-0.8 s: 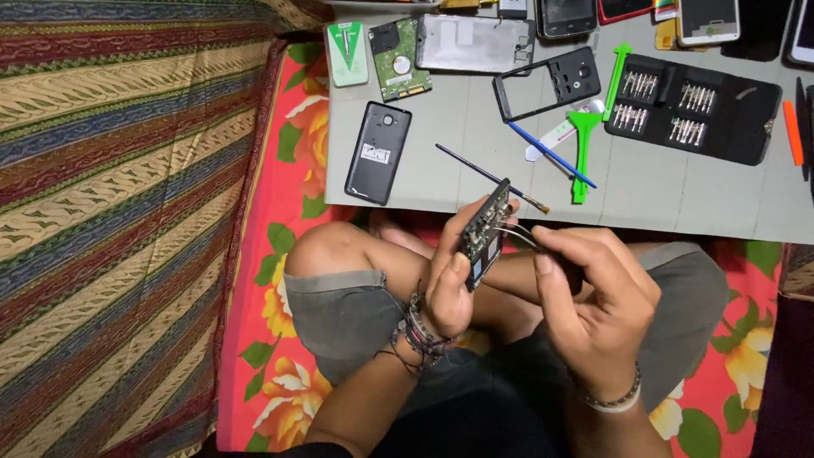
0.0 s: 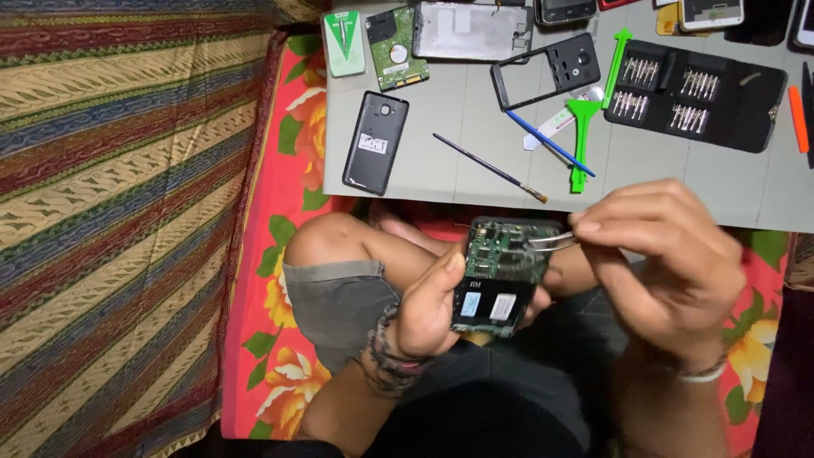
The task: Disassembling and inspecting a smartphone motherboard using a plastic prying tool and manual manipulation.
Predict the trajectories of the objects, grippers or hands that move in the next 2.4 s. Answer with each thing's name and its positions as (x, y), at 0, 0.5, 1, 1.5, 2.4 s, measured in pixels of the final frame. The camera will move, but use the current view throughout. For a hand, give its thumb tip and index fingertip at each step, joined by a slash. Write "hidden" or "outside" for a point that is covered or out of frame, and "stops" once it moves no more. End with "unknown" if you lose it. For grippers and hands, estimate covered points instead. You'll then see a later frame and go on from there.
left hand: (462, 254)/(520, 237) (458, 270)/(534, 273) (457, 276)/(527, 290) (453, 294)/(510, 287) (451, 288)/(500, 277)
right hand: (591, 251)/(588, 236) (584, 246)/(567, 241) (595, 255)/(577, 247) (598, 255)/(573, 253) (610, 245)/(580, 232)

